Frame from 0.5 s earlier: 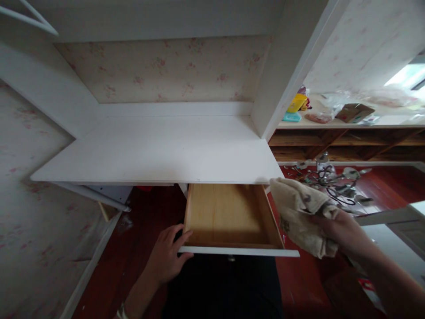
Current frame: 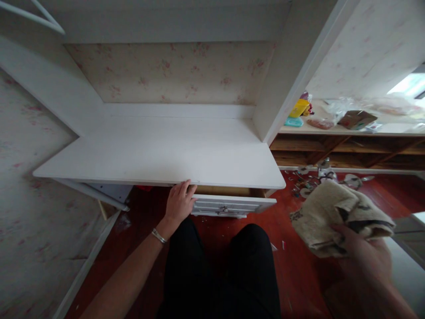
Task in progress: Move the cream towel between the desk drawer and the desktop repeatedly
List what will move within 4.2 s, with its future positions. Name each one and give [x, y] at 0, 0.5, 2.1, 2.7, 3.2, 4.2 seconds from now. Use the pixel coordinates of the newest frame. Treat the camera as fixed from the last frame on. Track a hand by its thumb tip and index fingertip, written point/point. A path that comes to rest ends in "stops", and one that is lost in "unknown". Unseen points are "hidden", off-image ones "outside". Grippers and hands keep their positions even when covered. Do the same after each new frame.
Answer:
cream towel with dark print: hidden [268, 209] [201, 198] [235, 201] [249, 196] [197, 193]
white-fronted wooden desk drawer: [231, 199] [222, 190] stops
left hand: [195, 198]/[197, 187] [200, 185]/[201, 175] [175, 165]/[172, 160] stops

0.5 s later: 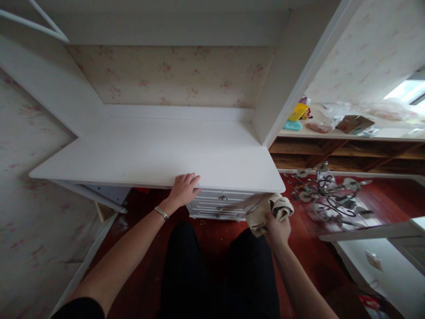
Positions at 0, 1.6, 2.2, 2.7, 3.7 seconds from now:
cream towel with dark print: [268, 213] [199, 201] [234, 204] [248, 200] [196, 196]
left hand: [199, 188]/[200, 178] [174, 167]/[171, 162] stops
right hand: [265, 214]/[271, 209] [200, 198]/[204, 194] [234, 201]/[237, 196] [252, 192]/[254, 187] [196, 192]/[200, 189]

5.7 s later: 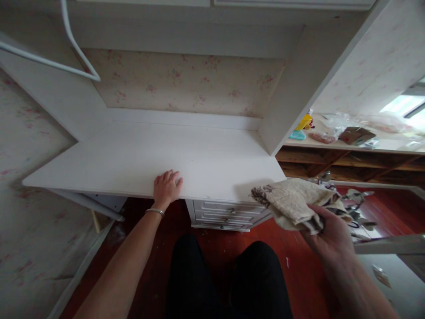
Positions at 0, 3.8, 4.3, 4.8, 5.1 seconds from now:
cream towel with dark print: [299, 204] [216, 172] stops

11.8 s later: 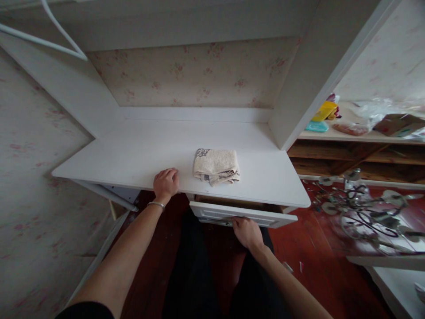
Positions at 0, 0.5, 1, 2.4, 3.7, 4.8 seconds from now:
cream towel with dark print: [216, 166] [216, 166] [217, 166] [219, 214] [256, 211] [256, 262]
white-fronted wooden desk drawer: [242, 211] [238, 244] [243, 256] stops
left hand: [176, 174]/[178, 171] [176, 175]/[178, 172] [208, 179]/[205, 169] [216, 224]/[225, 215] [270, 225]/[269, 213] [258, 277]/[259, 266]
right hand: [235, 219]/[233, 225] [243, 290]/[235, 298] outside outside/[234, 318] outside outside

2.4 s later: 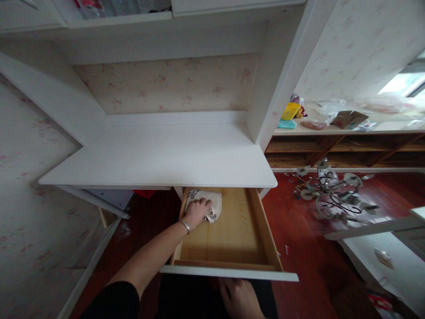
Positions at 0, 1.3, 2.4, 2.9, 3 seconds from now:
cream towel with dark print: [206, 204] [238, 198] [238, 238] [206, 239] [206, 235]
left hand: [203, 211]/[210, 203] [248, 206]/[248, 197] [237, 246]/[239, 239] [199, 246]/[209, 239] [200, 243]/[210, 234]

